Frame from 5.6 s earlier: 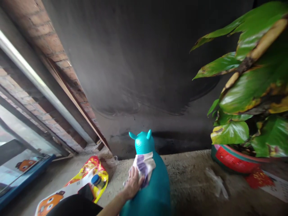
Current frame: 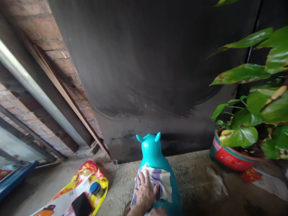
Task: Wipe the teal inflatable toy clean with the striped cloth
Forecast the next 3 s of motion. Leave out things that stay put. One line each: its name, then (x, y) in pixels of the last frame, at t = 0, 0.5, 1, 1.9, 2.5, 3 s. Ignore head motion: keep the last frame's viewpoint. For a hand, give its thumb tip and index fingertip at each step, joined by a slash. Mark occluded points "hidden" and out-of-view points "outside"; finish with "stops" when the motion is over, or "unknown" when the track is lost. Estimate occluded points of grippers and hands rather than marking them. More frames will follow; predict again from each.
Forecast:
white and purple striped cloth: (154, 185) (152, 188) (153, 198) (150, 199) (148, 168) (154, 190)
left hand: (155, 185)/(146, 172) (147, 191)/(144, 176) (148, 194)/(151, 191) (133, 197)/(135, 190) (128, 176)/(132, 174) (146, 205)/(143, 184)

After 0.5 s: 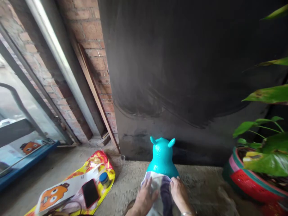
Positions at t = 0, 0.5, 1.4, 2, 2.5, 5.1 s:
white and purple striped cloth: (159, 193) (163, 203) (160, 204) (163, 172) (162, 195) (160, 186)
left hand: (155, 195)/(152, 178) (158, 198)/(160, 196) (143, 197)/(145, 191) (141, 175)/(144, 174) (154, 209)/(151, 187) (169, 206)/(161, 181)
right hand: (173, 182)/(170, 181) (173, 192)/(174, 196) (182, 190)/(179, 196) (186, 179)/(181, 183) outside/(174, 205) (167, 188)/(168, 183)

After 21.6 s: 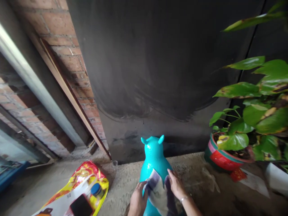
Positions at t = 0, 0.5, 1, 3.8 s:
white and purple striped cloth: (159, 192) (163, 195) (170, 214) (160, 190)
left hand: (144, 192)/(147, 183) (161, 208)/(166, 200) outside/(163, 211) outside/(149, 196)
right hand: (173, 179)/(170, 171) (173, 198)/(170, 200) (176, 201)/(176, 207) unknown

